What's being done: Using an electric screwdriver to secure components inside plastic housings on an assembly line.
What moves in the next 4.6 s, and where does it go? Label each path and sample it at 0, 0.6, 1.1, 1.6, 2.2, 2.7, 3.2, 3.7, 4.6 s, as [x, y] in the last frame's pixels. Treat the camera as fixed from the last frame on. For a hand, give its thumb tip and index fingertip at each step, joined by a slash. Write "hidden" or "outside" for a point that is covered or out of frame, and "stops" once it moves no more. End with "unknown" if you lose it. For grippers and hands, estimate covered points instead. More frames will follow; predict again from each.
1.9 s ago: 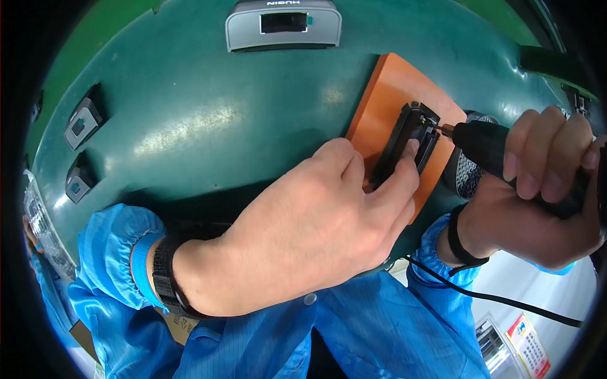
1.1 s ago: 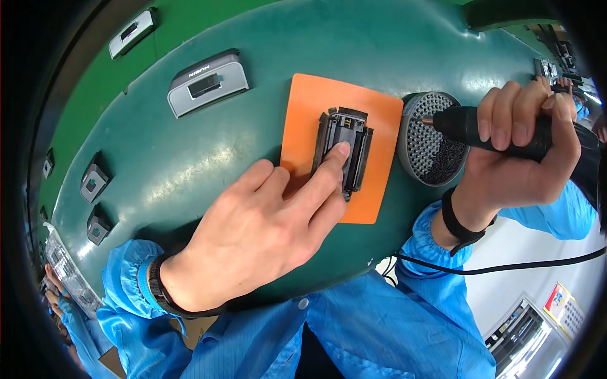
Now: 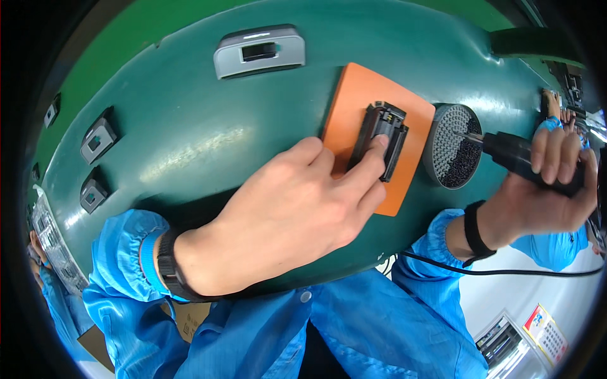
black electric screwdriver: [541, 163] [506, 128] [494, 134] [537, 161] [552, 306] [457, 348] [527, 285] [584, 162] [533, 102]
right hand: [593, 165]/[576, 172] [582, 134]/[563, 94] [574, 132]/[552, 99] [499, 92]/[500, 116] [563, 284]/[564, 273] [420, 346]/[438, 332] [497, 323]/[496, 314] [585, 120]/[570, 126] [545, 73]/[530, 83]

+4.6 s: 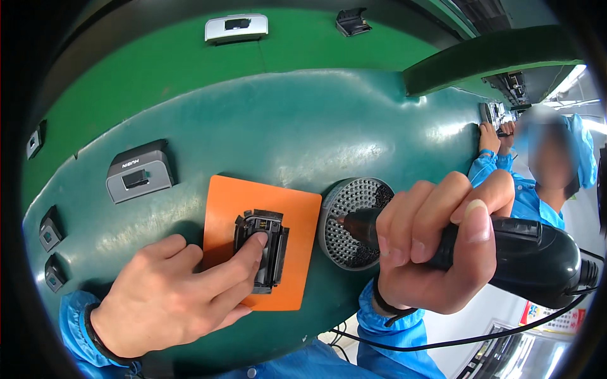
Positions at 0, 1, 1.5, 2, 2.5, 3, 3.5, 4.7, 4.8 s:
black electric screwdriver: [465, 244] [386, 331] [359, 351] [311, 375] [461, 312] [478, 261] [466, 259] [477, 265] [482, 270]
left hand: [232, 303]/[239, 267] [238, 303]/[252, 264] [239, 298]/[259, 258] [240, 281]/[250, 256] [232, 286]/[252, 255] [222, 305]/[253, 245] [229, 303]/[257, 243] [226, 304]/[251, 249] [227, 304]/[252, 250]
right hand: [486, 210]/[467, 217] [442, 372]/[451, 324] outside/[413, 354] outside [536, 337]/[510, 311] [504, 238]/[485, 235] [508, 242]/[487, 240] [534, 238]/[515, 244] [546, 251]/[527, 256]

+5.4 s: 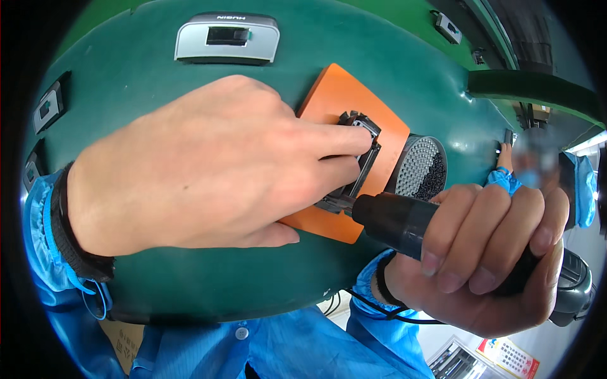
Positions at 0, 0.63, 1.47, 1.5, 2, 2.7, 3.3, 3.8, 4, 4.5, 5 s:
black electric screwdriver: [474, 251] [463, 254] [459, 248] [467, 258] [510, 233] [508, 255] [502, 244] [519, 257] [520, 253] [531, 222] [537, 204]
black plastic housing: [353, 161] [353, 161] [353, 161] [353, 161] [339, 159] hidden outside stops
black plastic housing: hidden hidden hidden hidden hidden hidden hidden [244, 187] [355, 169] [338, 159] [338, 159]
left hand: [258, 224]/[313, 166] [259, 223]/[312, 170] [266, 220]/[313, 168] [267, 219]/[313, 167] [270, 174]/[310, 164] unknown
right hand: [555, 249]/[541, 237] [550, 256]/[533, 254] [549, 255]/[524, 239] [549, 257]/[522, 235] [547, 240]/[535, 234] [533, 244]/[516, 242] [528, 227]/[512, 230] [536, 244]/[527, 237] [546, 252]/[534, 249] [557, 208]/[543, 206] [549, 173]/[534, 179]

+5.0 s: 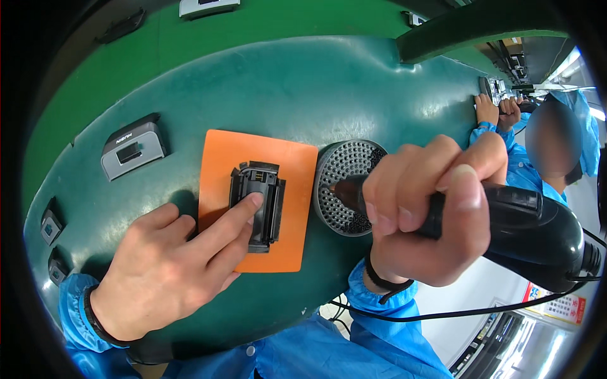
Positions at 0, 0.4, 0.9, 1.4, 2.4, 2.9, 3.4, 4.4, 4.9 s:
black electric screwdriver: [460, 216] [473, 223] [396, 198] [391, 206] [401, 314] [418, 304] [406, 298] [327, 220] [460, 200]
left hand: [218, 275]/[226, 229] [222, 254]/[234, 238] [227, 254]/[230, 245] [233, 258]/[233, 241] [247, 265]/[246, 229] [243, 260]/[247, 222] [250, 271]/[249, 225] [221, 258]/[234, 229] [222, 272]/[238, 222]
right hand: [476, 173]/[456, 183] [566, 210]/[538, 197] [524, 175]/[465, 153] [516, 181]/[459, 170] outside/[494, 364] [531, 345]/[526, 283] [491, 378]/[505, 318] [439, 172]/[354, 183] [535, 185]/[504, 180]

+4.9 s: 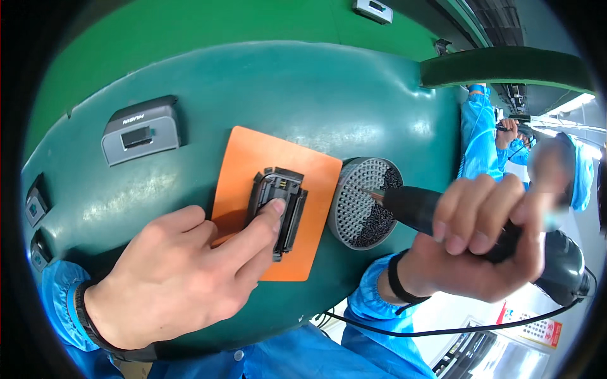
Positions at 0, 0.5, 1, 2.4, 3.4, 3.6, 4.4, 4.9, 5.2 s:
black electric screwdriver: [484, 232] [475, 217] [478, 227] [407, 279] [471, 212] [466, 211] [478, 289] [405, 320] [390, 326]
left hand: [226, 283]/[252, 233] [229, 288]/[257, 229] [229, 289]/[255, 234] [231, 267]/[250, 245] [230, 287]/[249, 236] [230, 289]/[246, 236] [220, 276]/[243, 235] [235, 261]/[245, 248] [243, 261]/[262, 237]
right hand: [545, 224]/[522, 218] [527, 197]/[502, 196] [521, 201]/[492, 201] [509, 232]/[452, 238] [529, 198]/[505, 189] [529, 201]/[505, 191] [547, 302]/[539, 290] [475, 371]/[477, 339] outside/[449, 350]

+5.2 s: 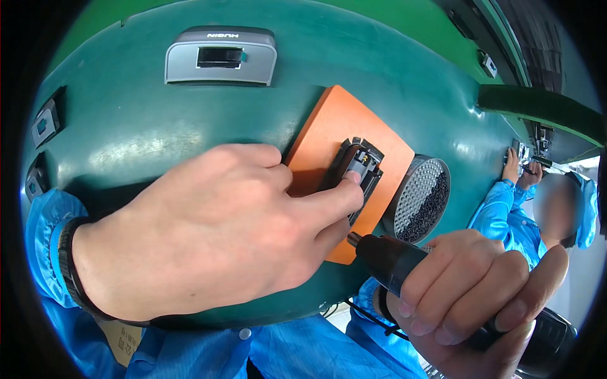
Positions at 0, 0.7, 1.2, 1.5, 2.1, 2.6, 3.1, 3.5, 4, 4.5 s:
black electric screwdriver: [460, 298] [421, 329] [507, 290] [503, 250] [501, 251] [506, 242] [484, 290] [445, 289] [448, 290] [449, 296]
left hand: [292, 228]/[320, 205] [294, 236]/[295, 214] [279, 233]/[311, 204] [263, 248]/[313, 192] [265, 256]/[303, 197] [272, 246]/[319, 193] [274, 242]/[324, 196] [314, 250]/[356, 207] [300, 221]/[313, 195] [325, 232]/[323, 203]
right hand: [501, 350]/[512, 315] outside/[470, 369] [554, 317]/[545, 307] [542, 253]/[529, 244] [542, 249]/[531, 239] [545, 238]/[531, 232] [554, 306]/[542, 301] [530, 312]/[517, 305] [517, 313]/[503, 300] [525, 335]/[518, 313]

